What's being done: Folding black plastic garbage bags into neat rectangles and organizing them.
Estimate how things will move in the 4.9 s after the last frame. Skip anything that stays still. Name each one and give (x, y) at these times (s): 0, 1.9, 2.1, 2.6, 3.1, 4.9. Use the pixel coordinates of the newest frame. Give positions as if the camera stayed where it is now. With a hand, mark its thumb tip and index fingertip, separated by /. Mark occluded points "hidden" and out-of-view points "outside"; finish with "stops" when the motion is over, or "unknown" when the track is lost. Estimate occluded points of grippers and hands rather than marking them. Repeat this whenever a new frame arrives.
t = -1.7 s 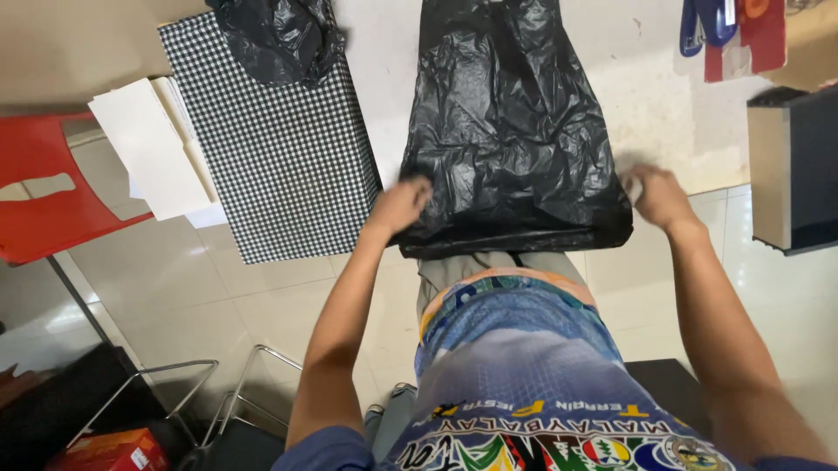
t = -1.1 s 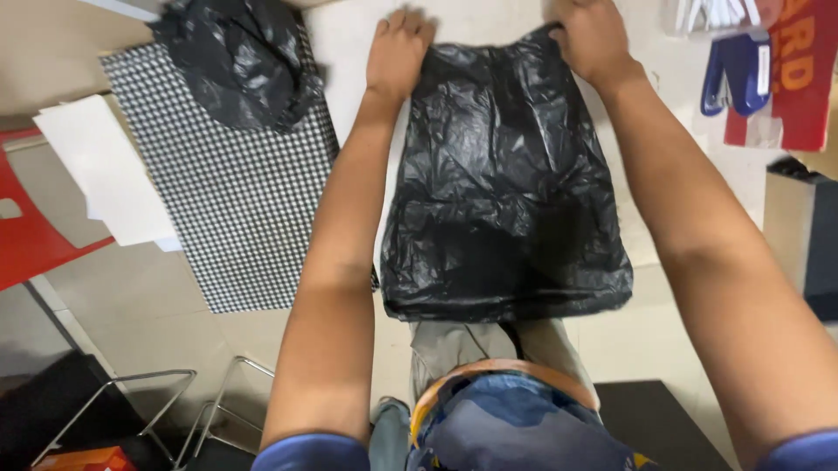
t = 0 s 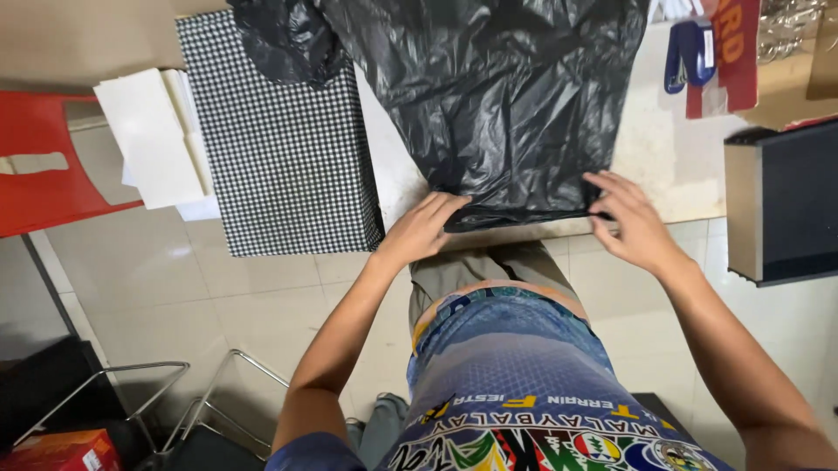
black plastic garbage bag: (504, 85) (488, 129) (510, 135) (507, 135) (496, 123) (505, 127)
left hand: (462, 235)/(465, 202) (431, 268)/(449, 249) (478, 286)/(483, 279) (471, 268)/(476, 271) (434, 242)/(430, 237) (422, 233)/(425, 219)

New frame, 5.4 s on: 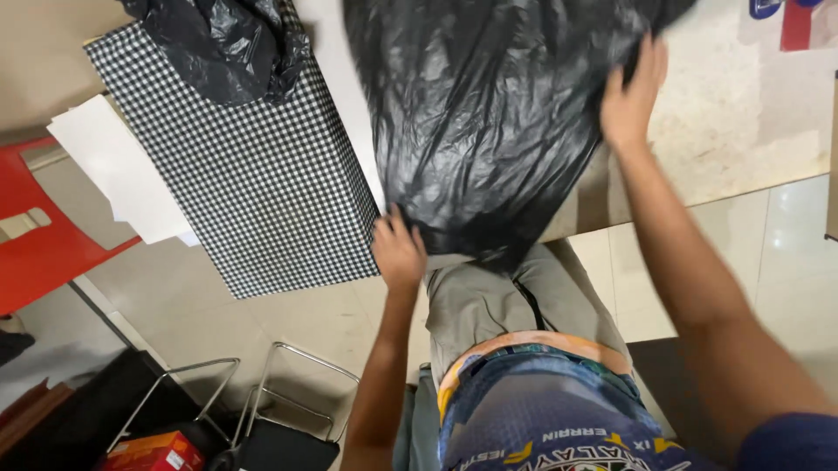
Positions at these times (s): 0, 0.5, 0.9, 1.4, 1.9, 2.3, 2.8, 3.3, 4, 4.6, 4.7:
black plastic garbage bag: (491, 98) (484, 107) (482, 124) (478, 142) (487, 126) (478, 119) (472, 122) (478, 125) (469, 125) (473, 115) (471, 116)
left hand: (417, 229)/(394, 205) (450, 267)/(465, 245) (455, 283)/(455, 280) (396, 210)/(391, 205) (381, 71)/(369, 70) (426, 112)/(402, 75) (458, 161)/(435, 121) (479, 235)/(459, 198) (484, 236)/(476, 204) (485, 249)/(479, 219) (481, 248)/(477, 223)
right hand: (616, 74)/(649, 35) (543, 247)/(523, 217) (547, 258)/(529, 240) (584, 162)/(580, 155) (553, 19)/(555, 25) (508, 59)/(500, 38) (453, 109)/(437, 68) (444, 189)/(429, 147) (445, 72)/(451, 17) (455, 161)/(456, 121) (441, 119)/(444, 75)

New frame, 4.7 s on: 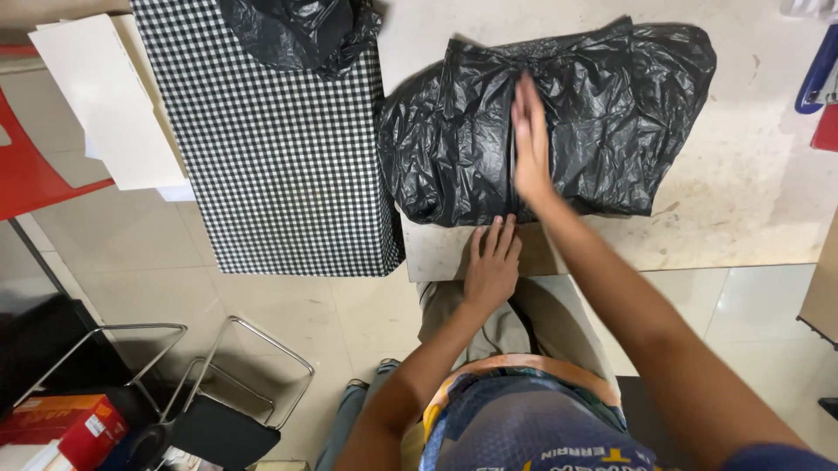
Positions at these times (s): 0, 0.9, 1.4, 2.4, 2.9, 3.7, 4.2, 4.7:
black plastic garbage bag: (543, 128) (542, 130) (545, 130) (543, 131) (546, 134) (603, 129) (596, 139) (569, 146)
left hand: (512, 261)/(514, 235) (519, 261)/(518, 238) (520, 263)/(522, 233) (506, 263)/(508, 240) (450, 208)/(420, 201) (635, 210)/(635, 156) (659, 225)/(675, 177) (568, 265)/(564, 252)
right hand: (524, 124)/(530, 82) (538, 111)/(545, 71) (568, 194)/(565, 146) (536, 81)/(542, 41) (537, 89)/(548, 47) (657, 169)/(634, 144) (753, 190)/(730, 162) (545, 240)/(518, 225)

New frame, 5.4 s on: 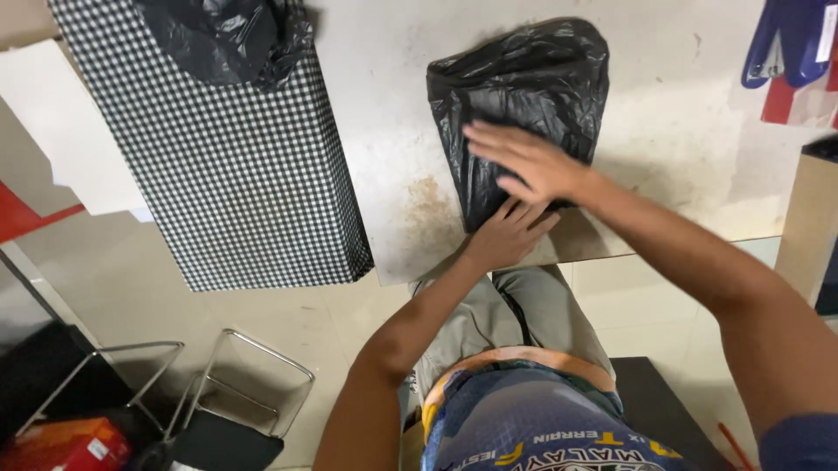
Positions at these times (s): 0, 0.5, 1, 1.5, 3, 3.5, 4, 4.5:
black plastic garbage bag: (520, 118) (517, 123) (527, 116) (529, 116) (530, 138) (504, 136) (506, 137) (497, 142)
left hand: (536, 244)/(558, 217) (541, 240)/(565, 210) (507, 228)/(505, 198) (488, 192)/(447, 168) (442, 186)/(444, 166) (433, 200)/(443, 184) (442, 184)/(446, 157) (482, 190)/(480, 149)
right hand: (497, 178)/(470, 146) (536, 113)/(535, 64) (540, 147)/(541, 98) (520, 189)/(522, 148) (605, 174)/(614, 161) (572, 186)/(568, 178) (573, 152)/(584, 143) (482, 196)/(487, 154)

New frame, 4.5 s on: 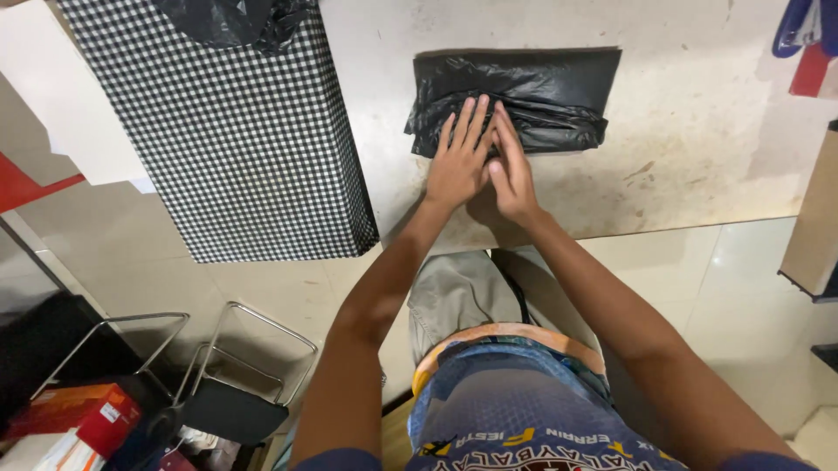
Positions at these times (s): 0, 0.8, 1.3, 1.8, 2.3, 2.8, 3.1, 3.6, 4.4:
black plastic garbage bag: (513, 102) (518, 98) (542, 118) (567, 126) (553, 142) (617, 227) (828, 236) outside outside
left hand: (495, 156)/(494, 111) (457, 128)/(398, 101) (541, 154)/(496, 100) (578, 184)/(585, 142) (549, 138)/(537, 121) (574, 180)/(643, 193) (790, 156)/outside outside outside
right hand: (497, 159)/(504, 113) (515, 73)/(525, 21) (581, 131)/(552, 96) (609, 138)/(628, 97) (586, 141)/(614, 92) (545, 281)/(672, 213) (722, 285)/outside outside outside

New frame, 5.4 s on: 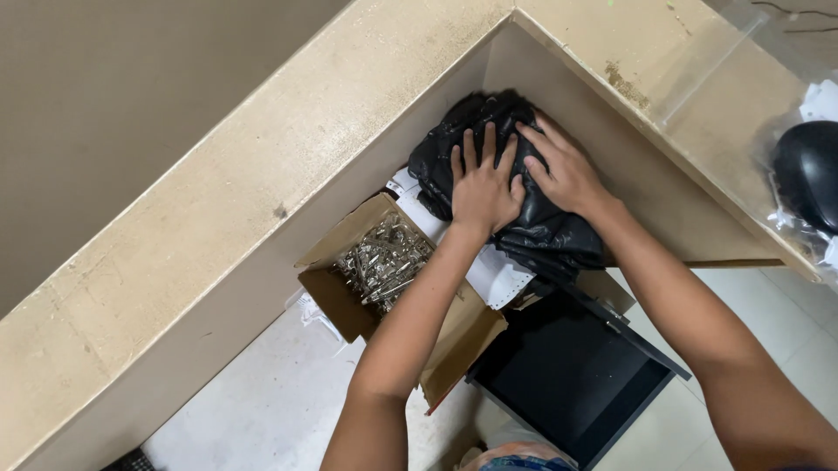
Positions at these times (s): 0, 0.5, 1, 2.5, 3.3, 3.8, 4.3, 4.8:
left hand: (519, 179)/(512, 133) (511, 176)/(506, 132) (470, 367)/(453, 308) outside outside outside outside outside
right hand: (528, 160)/(523, 125) (521, 157)/(517, 124) (550, 338)/(535, 324) outside outside outside outside outside

